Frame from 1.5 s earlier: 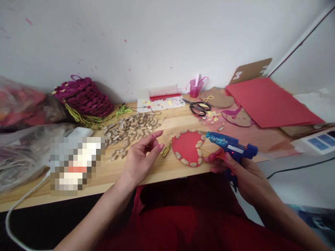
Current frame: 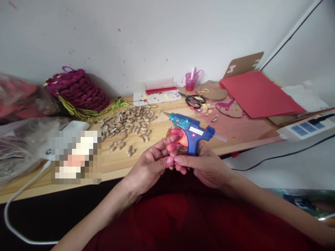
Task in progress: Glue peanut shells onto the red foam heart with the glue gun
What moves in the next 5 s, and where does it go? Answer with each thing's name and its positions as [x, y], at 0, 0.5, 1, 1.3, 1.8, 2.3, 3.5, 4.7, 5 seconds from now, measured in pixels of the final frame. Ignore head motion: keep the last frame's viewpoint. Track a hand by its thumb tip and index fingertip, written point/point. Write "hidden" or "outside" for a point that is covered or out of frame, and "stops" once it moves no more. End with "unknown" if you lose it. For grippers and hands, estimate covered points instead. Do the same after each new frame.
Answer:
blue hot glue gun: [193, 130] [189, 130] [191, 130] [198, 130] [197, 133] [195, 133] [199, 130] [202, 142] [201, 148]
left hand: [178, 159]/[181, 139] [180, 160]/[182, 142] [177, 156]/[179, 142] [169, 150]/[166, 134] [171, 153]/[165, 134] [175, 160]/[167, 135] [169, 157]/[171, 138] [158, 163]/[162, 161] [128, 147]/[132, 143]
right hand: [174, 161]/[171, 146] [174, 161]/[171, 142] [174, 160]/[171, 143] [177, 149]/[177, 145] [180, 151]/[182, 153] [181, 150]/[184, 149] [180, 147]/[186, 150] [184, 156]/[192, 168] [186, 159]/[197, 168]

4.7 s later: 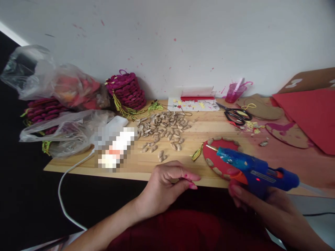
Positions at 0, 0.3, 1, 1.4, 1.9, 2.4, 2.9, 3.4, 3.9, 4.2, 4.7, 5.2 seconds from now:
blue hot glue gun: [256, 173] [253, 179] [270, 175] [276, 163] [286, 143] [291, 163] [290, 158] [286, 154] [278, 166] [286, 155] stops
red foam heart with yellow tassel: [220, 158] [220, 158] [220, 158] [220, 158] [220, 158] [223, 155] [219, 151] [219, 155] stops
left hand: [197, 183]/[201, 181] [166, 155]/[170, 151] [159, 145]/[163, 139] [160, 145]/[163, 139] [163, 150]/[169, 146] [197, 156]/[196, 152] [192, 166]/[194, 170] [170, 153]/[174, 146] [163, 151]/[163, 138] [165, 152]/[165, 140] [168, 152]/[168, 139] [171, 153]/[169, 140]
right hand: [228, 183]/[235, 200] [230, 187]/[242, 202] [246, 180]/[246, 192] [256, 171]/[250, 172] [266, 148]/[260, 150] [271, 169]/[258, 171] [271, 163]/[263, 165] [267, 159]/[263, 160] [258, 171]/[259, 180] [269, 159]/[264, 161] [268, 158]/[261, 160] [271, 162]/[261, 160]

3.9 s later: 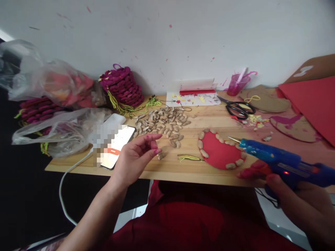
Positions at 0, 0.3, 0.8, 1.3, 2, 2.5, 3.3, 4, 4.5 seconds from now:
blue hot glue gun: [283, 163] [292, 151] [293, 151] [293, 152] [293, 152] [291, 152] stops
left hand: [161, 149]/[161, 136] [162, 150]/[163, 138] [166, 150]/[165, 138] [169, 152]/[167, 138] [160, 150]/[156, 138] [163, 153]/[159, 145] [166, 161]/[163, 147] [160, 152]/[157, 143] [144, 143]/[142, 130]
right hand: [261, 169]/[261, 177] [273, 156]/[267, 157] [272, 155]/[264, 156] [275, 159]/[264, 157] [273, 160]/[265, 158] [269, 162]/[262, 158] [269, 163]/[260, 159] [269, 164]/[262, 160] [272, 163]/[270, 159]

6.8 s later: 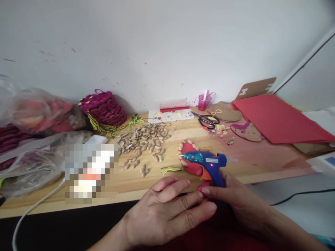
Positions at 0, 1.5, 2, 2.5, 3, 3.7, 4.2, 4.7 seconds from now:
blue hot glue gun: hidden [209, 164] [238, 149] [240, 144] stops
left hand: [190, 214]/[212, 210] [186, 211]/[202, 202] [152, 176]/[161, 161] [139, 157]/[144, 150] [145, 146]/[149, 142] [153, 140]/[147, 149] [157, 140]/[160, 143] [162, 141]/[160, 145]

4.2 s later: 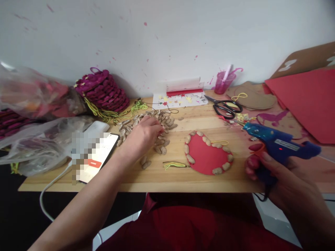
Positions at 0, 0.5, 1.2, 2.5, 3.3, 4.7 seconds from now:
left hand: [160, 130]/[163, 133] [166, 130]/[163, 135] [207, 173]/[201, 173] [207, 174]/[204, 174] [197, 182]/[192, 178] [144, 127]/[150, 125]

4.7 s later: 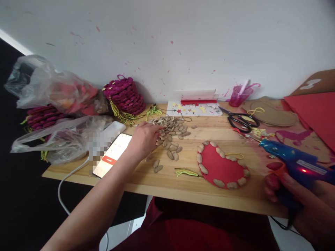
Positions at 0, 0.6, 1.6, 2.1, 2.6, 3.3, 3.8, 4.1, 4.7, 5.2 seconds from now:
peanut shell: hidden hidden hidden hidden hidden hidden [195, 139] [214, 179] [208, 182] hidden
left hand: [158, 132]/[164, 130] [161, 128]/[164, 127] [173, 132]/[174, 124] [172, 137]/[175, 131] [165, 126]/[165, 129] [179, 124]/[179, 125] [195, 137]/[195, 138] [215, 177]/[214, 180] [207, 182]/[204, 184] [223, 184]/[220, 184]
right hand: [280, 171]/[277, 169] [276, 176]/[274, 171] [273, 180]/[275, 173] [277, 177]/[278, 173] [275, 177]/[272, 173] [277, 175]/[272, 169] [282, 174]/[273, 169] stops

